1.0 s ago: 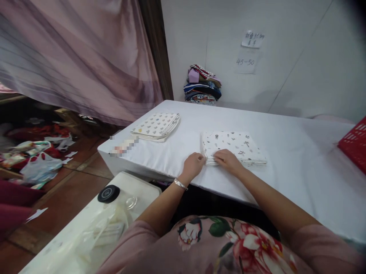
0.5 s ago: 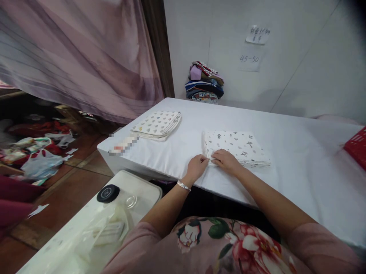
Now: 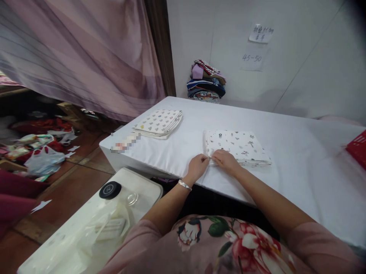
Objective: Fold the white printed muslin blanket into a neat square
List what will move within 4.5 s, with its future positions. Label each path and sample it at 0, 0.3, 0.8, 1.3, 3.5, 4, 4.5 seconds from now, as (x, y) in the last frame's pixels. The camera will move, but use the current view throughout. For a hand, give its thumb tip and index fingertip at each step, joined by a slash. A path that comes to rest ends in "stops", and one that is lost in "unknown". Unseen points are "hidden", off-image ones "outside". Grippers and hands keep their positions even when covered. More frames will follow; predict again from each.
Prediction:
folded white printed muslin blanket in clear wrap: (236, 146) (235, 147) (236, 146) (236, 147) (232, 149) (236, 155) (233, 156)
left hand: (208, 159)/(208, 162) (206, 159)/(208, 162) (208, 162)/(207, 162) (209, 164)/(207, 163) (211, 157)/(206, 151) (208, 158)/(202, 147) (227, 147)/(223, 138)

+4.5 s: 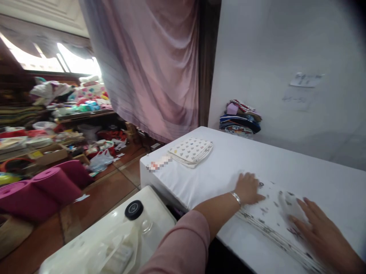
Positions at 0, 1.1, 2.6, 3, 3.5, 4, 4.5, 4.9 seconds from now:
folded white printed muslin blanket in clear wrap: (277, 213) (279, 216) (278, 211) (277, 209) (308, 147) (276, 200) (278, 207) (274, 208)
left hand: (269, 198)/(262, 183) (265, 196)/(259, 182) (249, 175)/(255, 166) (249, 174)/(254, 172) (263, 143)/(267, 142) (241, 200)/(249, 201) (264, 205)/(260, 196) (258, 198)/(250, 185)
right hand: (294, 222)/(291, 203) (287, 199)/(292, 192) (318, 196)/(322, 186) (326, 200)/(318, 184) outside/(355, 164) (339, 258)/(315, 241) (310, 233)/(301, 213) (286, 221)/(288, 208)

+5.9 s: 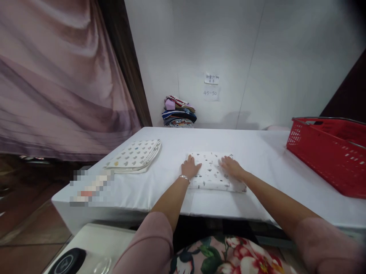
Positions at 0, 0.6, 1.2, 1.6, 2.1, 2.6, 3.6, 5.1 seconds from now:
folded white printed muslin blanket in clear wrap: (213, 170) (213, 174) (214, 176) (213, 177) (212, 174) (212, 170) (207, 156) (207, 156)
left hand: (200, 164)/(194, 158) (203, 157)/(196, 153) (202, 154)/(198, 155) (201, 157)/(200, 155) (200, 158)/(204, 158) (198, 153)/(200, 153) (202, 171)/(202, 164) (205, 169)/(204, 169)
right hand: (220, 163)/(220, 160) (214, 159)/(219, 154) (219, 157)/(220, 156) (221, 161)/(221, 159) (221, 156)/(219, 153) (225, 153)/(222, 153) (226, 171)/(222, 165) (226, 170)/(224, 169)

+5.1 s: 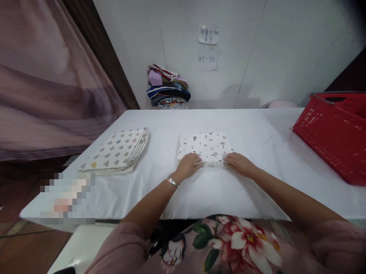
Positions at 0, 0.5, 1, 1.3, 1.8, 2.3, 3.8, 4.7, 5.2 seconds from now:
left hand: (203, 165)/(201, 164) (203, 165)/(202, 166) (193, 167)/(191, 166) (186, 164)/(187, 165) (183, 159)/(180, 163) (181, 163)/(180, 166) (184, 161)/(178, 162) (184, 166)/(180, 170) (191, 168)/(193, 166)
right hand: (227, 164)/(224, 162) (230, 165)/(224, 163) (231, 167)/(224, 163) (231, 168)/(225, 164) (232, 168)/(225, 163) (233, 169)/(226, 163) (231, 159)/(233, 154) (234, 162)/(234, 152) (219, 167)/(213, 163)

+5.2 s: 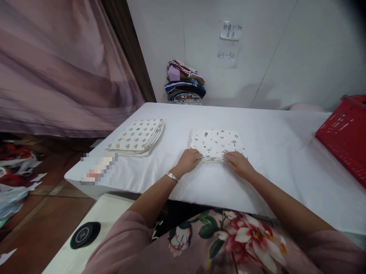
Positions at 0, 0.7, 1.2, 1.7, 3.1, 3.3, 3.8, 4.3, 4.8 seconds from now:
left hand: (200, 159)/(203, 158) (200, 161)/(201, 161) (215, 155)/(215, 147) (214, 157)/(213, 149) (206, 136)/(200, 130) (205, 137)/(199, 131) (197, 141)/(190, 134) (202, 154)/(194, 147) (215, 163)/(215, 161)
right hand: (228, 161)/(222, 157) (227, 161)/(222, 159) (229, 166)/(222, 161) (223, 146)/(225, 140) (223, 139)/(226, 134) (223, 140)/(226, 134) (236, 147)/(239, 140) (247, 154)/(251, 147) (236, 162)/(231, 160)

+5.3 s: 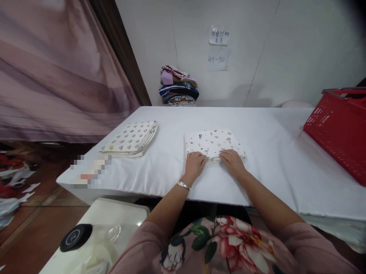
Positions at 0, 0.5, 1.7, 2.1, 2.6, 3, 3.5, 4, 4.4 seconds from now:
left hand: (207, 159)/(207, 158) (207, 161)/(207, 160) (203, 164)/(203, 160) (196, 165)/(198, 160) (196, 165)/(198, 164) stops
right hand: (222, 157)/(218, 156) (222, 158)/(218, 157) (223, 161)/(219, 159) (223, 161)/(219, 159) (223, 161)/(219, 158) (223, 161)/(218, 158) (223, 162)/(218, 159) (251, 153)/(249, 154) (240, 153)/(247, 159)

